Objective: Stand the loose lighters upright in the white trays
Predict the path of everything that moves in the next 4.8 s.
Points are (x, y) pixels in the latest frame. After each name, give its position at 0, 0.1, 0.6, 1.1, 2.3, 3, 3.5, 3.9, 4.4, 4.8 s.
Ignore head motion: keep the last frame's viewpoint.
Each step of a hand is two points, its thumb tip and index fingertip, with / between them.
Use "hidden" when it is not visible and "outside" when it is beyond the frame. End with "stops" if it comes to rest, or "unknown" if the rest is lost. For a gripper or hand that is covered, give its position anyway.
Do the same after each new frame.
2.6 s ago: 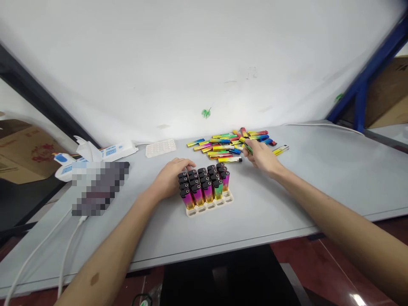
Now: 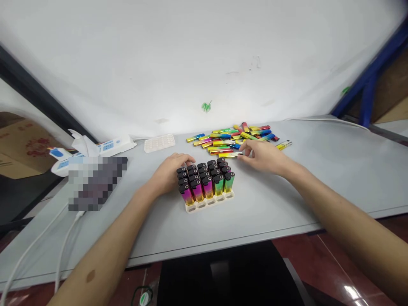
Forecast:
silver and gold lighter: (229, 156) (230, 155) (240, 153) (249, 152) (252, 151) (235, 157) (193, 199) (189, 202) stops
right hand: (238, 158)/(241, 155) (238, 160)/(240, 155) (240, 142)/(246, 147) (240, 136)/(242, 144) (246, 138)/(252, 153) (233, 149)/(235, 145) (189, 207)/(189, 203) (219, 145)/(217, 146) (234, 142)/(235, 140) unknown

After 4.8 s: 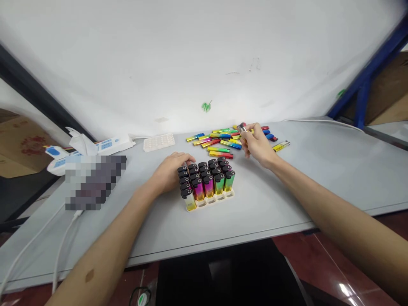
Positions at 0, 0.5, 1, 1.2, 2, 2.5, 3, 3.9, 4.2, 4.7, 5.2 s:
silver and gold lighter: (238, 143) (245, 146) (245, 146) (245, 146) (229, 153) (203, 196) (203, 196) stops
red and gold lighter: (221, 155) (221, 155) (221, 155) (221, 155) hidden hidden hidden (234, 150) (241, 149) stops

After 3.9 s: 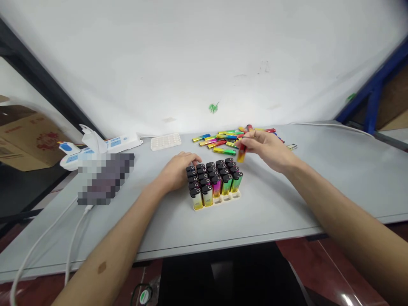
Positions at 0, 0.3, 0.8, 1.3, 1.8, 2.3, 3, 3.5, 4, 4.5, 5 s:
red and gold lighter: (242, 151) (249, 150) (246, 149) (248, 150) (250, 148) (250, 142) (219, 191) stops
green and gold lighter: (225, 150) (225, 150) (225, 150) (225, 150) (225, 150) (225, 150) (225, 150) (225, 150) (245, 149) (248, 150) (250, 149)
right hand: (240, 140)/(244, 144) (244, 136)/(241, 145) (240, 135)/(244, 153) (242, 140)/(251, 156) (245, 136)/(253, 152) (247, 135)/(252, 146) (216, 199)/(218, 189) (236, 148)/(233, 149) (241, 136)/(247, 140) (243, 138)/(249, 156) (247, 135)/(252, 153)

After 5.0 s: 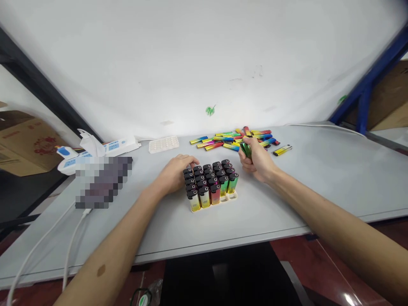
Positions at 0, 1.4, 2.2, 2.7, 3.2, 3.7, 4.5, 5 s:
green and gold lighter: (246, 150) (226, 188) stops
silver and gold lighter: (282, 150) (282, 150) (282, 150) (282, 144) (254, 142) (252, 147) (249, 148) (254, 158)
right hand: (243, 137)/(248, 155) (228, 190)/(224, 179) (243, 141)/(246, 152) (277, 146)/(281, 143) (251, 131)/(247, 145) (249, 132)/(255, 151) (248, 134)/(250, 154) (248, 145)/(249, 152)

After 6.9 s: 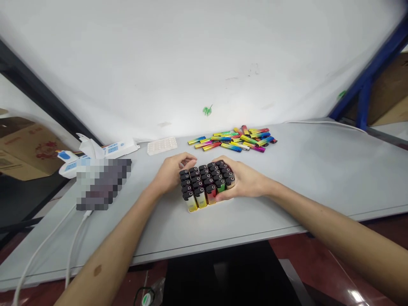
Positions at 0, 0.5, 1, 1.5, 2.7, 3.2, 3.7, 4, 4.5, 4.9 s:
white slotted tray: (211, 201) (197, 184) (174, 186) (162, 185) (163, 149) (161, 152) stops
white slotted tray: (162, 145) (162, 145) (162, 145) (164, 150) (212, 171) (214, 171) (209, 170) (211, 172) (216, 175) (219, 176)
blue and gold lighter: (231, 148) (231, 148) (231, 148) (231, 148) (231, 148) (231, 148) (235, 148) (251, 145) (246, 151) (245, 152)
left hand: (194, 162)/(196, 162) (198, 170)/(193, 151) (191, 174)/(188, 154) (172, 172)/(167, 158) (174, 137)/(169, 127) (210, 172)/(208, 159) (207, 183)/(200, 163) (206, 188)/(197, 168) (209, 193)/(202, 169) (210, 196)/(204, 170)
right hand: (216, 202)/(210, 169) (192, 185)/(194, 153) (197, 155)/(192, 150) (175, 154)/(179, 149) (222, 174)/(230, 169) (238, 152)/(241, 148) (242, 149)/(244, 152) (246, 132)/(249, 137) (242, 140)/(247, 158) (241, 142)/(246, 158)

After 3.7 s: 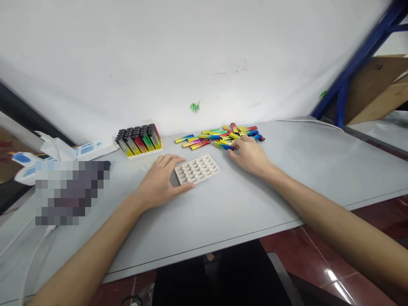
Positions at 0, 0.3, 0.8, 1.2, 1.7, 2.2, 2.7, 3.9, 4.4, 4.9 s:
white slotted tray: (197, 171) (199, 172) (204, 175) (207, 176) (213, 181) (225, 185) (211, 183) stops
blue and gold lighter: (224, 146) (239, 144) (234, 150) (234, 151) (233, 152) (215, 162) (206, 169) (188, 169) stops
blue and gold lighter: hidden hidden hidden hidden hidden hidden hidden (252, 137) (232, 151) (234, 157)
left hand: (194, 184)/(187, 163) (194, 190)/(184, 168) (197, 195)/(189, 169) (198, 198)/(191, 170) (205, 208)/(198, 176) (217, 209)/(208, 179) (214, 195)/(203, 182) (193, 177)/(184, 181) stops
right hand: (231, 148)/(233, 150) (234, 130)/(237, 135) (230, 138)/(235, 157) (230, 141)/(234, 157) (228, 141)/(229, 158) (213, 161)/(215, 163) (204, 173)/(205, 168) (246, 135)/(249, 130) (224, 137)/(226, 152) (224, 138)/(227, 148)

